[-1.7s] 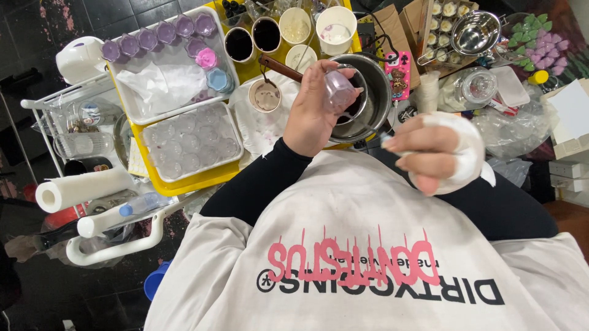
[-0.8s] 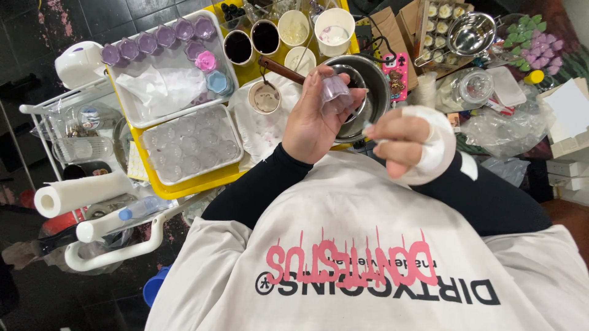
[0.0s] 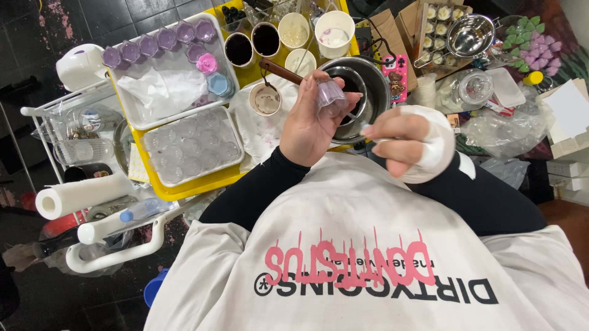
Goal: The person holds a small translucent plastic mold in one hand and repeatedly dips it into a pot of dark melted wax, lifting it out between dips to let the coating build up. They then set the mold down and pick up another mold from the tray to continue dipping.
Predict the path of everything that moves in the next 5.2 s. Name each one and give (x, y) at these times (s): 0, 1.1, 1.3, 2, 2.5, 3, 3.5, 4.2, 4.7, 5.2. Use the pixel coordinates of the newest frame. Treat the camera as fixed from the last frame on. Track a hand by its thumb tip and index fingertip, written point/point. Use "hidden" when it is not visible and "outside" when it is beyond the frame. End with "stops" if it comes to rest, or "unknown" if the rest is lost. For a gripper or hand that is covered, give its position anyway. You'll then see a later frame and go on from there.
white-handled long metal spoon: (365, 128) (362, 145) (354, 135) (367, 136) (362, 132) (361, 143) (353, 136) (378, 125) (363, 140) (359, 131)
right hand: (383, 173)/(379, 148) (382, 201)/(380, 170) (365, 191)/(370, 161) (388, 189)/(383, 159) (384, 185)/(378, 153) (382, 197)/(379, 168) (368, 190)/(369, 160) (416, 166)/(399, 142) (397, 186)/(383, 159) (386, 181)/(377, 151)

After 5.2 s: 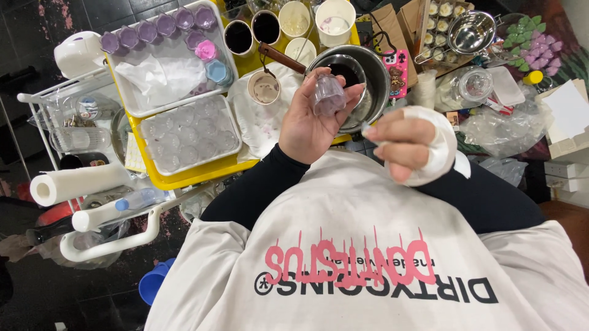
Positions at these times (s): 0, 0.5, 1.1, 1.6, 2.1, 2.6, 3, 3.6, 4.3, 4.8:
translucent purple-tinted plastic mold: (328, 95) (330, 93) (331, 94) (315, 87) (283, 100) (290, 103) stops
white-handled long metal spoon: (365, 128) (360, 131) (365, 141) (391, 128) (368, 106) (379, 97) (388, 91) (395, 91) (397, 89) (397, 83)
left hand: (309, 79)/(326, 73) (309, 79)/(328, 72) (311, 79)/(328, 73) (291, 73)/(312, 58) (262, 89)/(277, 74) (270, 90)/(286, 75) (273, 91)/(287, 77) stops
right hand: (391, 179)/(382, 148) (379, 181)/(376, 153) (391, 189)/(385, 161) (430, 170)/(412, 145) (382, 110)/(378, 112) (407, 90)/(397, 101) (436, 73)/(414, 93) (441, 70)/(423, 91) (444, 68)/(425, 89) (442, 68)/(421, 82)

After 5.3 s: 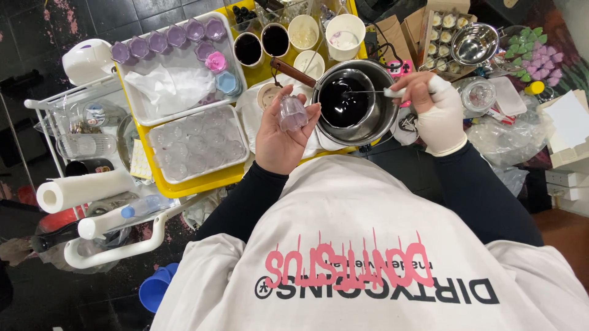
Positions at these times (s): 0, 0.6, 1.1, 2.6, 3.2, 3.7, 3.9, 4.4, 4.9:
translucent purple-tinted plastic mold: (293, 113) (296, 112) (295, 110) (338, 98) stops
white-handled long metal spoon: (389, 92) (402, 100) (404, 92) (363, 135) (362, 135) (370, 127) (367, 134) (381, 124) (379, 131)
left hand: (274, 101)/(289, 89) (277, 100)/(293, 89) (276, 98)/(291, 87) (320, 85)/(336, 72) (322, 87)/(338, 77) stops
right hand: (415, 86)/(399, 91) (439, 82)/(427, 101) (446, 73)/(430, 80) (366, 178)/(374, 163) (365, 182)/(374, 165) (376, 177)/(383, 155) (375, 179)/(382, 157) (398, 159)/(396, 142) (391, 171)/(392, 152)

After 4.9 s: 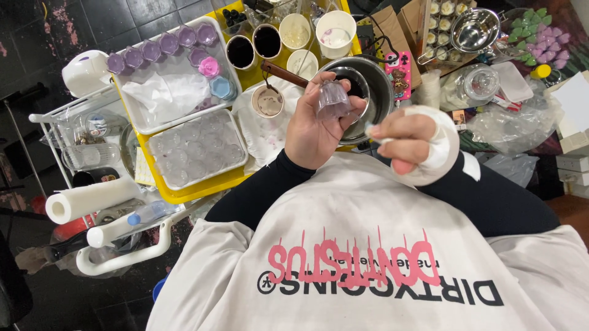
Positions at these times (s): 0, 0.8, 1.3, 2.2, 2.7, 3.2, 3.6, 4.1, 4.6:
white-handled long metal spoon: (370, 129) (374, 128) (375, 141) (357, 138) (364, 140) (368, 146) (373, 159) (365, 133) (360, 134)
left hand: (314, 88)/(330, 77) (322, 91)/(338, 81) (319, 89)/(336, 75) (317, 86)/(336, 72) (320, 86)/(342, 75) (320, 87)/(342, 76) (317, 86)/(336, 73) (312, 81)/(331, 74) (311, 85)/(321, 71)
right hand: (384, 169)/(384, 149) (388, 178)/(388, 152) (403, 188)/(396, 164) (368, 185)/(370, 168) (369, 191)/(374, 170) (376, 197)/(383, 179) (380, 214)/(386, 188) (376, 176)/(378, 156) (373, 185)/(373, 160)

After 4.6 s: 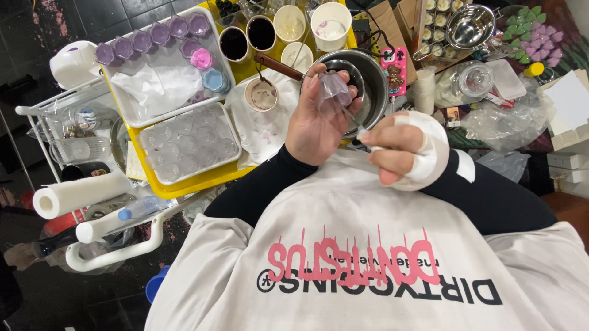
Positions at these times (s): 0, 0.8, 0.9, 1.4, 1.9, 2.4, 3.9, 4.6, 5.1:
white-handled long metal spoon: (362, 131) (383, 132) (380, 129) (365, 126) (369, 144) (358, 133) (370, 125) (366, 143) (376, 132)
right hand: (374, 183)/(374, 158) (415, 173)/(404, 148) (399, 169)/(394, 145) (378, 181)/(378, 152) (378, 198)/(388, 173) (364, 182)/(371, 157) (386, 168)/(386, 147) (385, 200)/(383, 169) (396, 171)/(392, 153)

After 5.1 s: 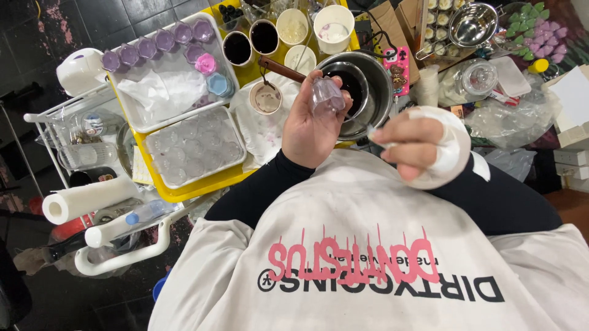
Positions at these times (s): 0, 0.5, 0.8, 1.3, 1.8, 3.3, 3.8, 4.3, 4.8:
white-handled long metal spoon: (373, 133) (374, 135) (401, 115) (397, 122) (354, 140) (356, 136) (351, 137) (362, 132) (357, 138)
left hand: (304, 85)/(319, 74) (302, 83)/(316, 72) (302, 85)/(318, 72) (313, 84)/(320, 54) (307, 81)/(322, 62) (311, 80)/(328, 80) (311, 81)/(329, 84) stops
right hand: (393, 172)/(389, 153) (407, 168)/(397, 148) (463, 140)/(435, 123) (460, 164)/(433, 139) (370, 195)/(370, 167) (370, 193)/(372, 164) (357, 190)/(364, 167) (372, 187)/(374, 159) (369, 184)/(370, 160)

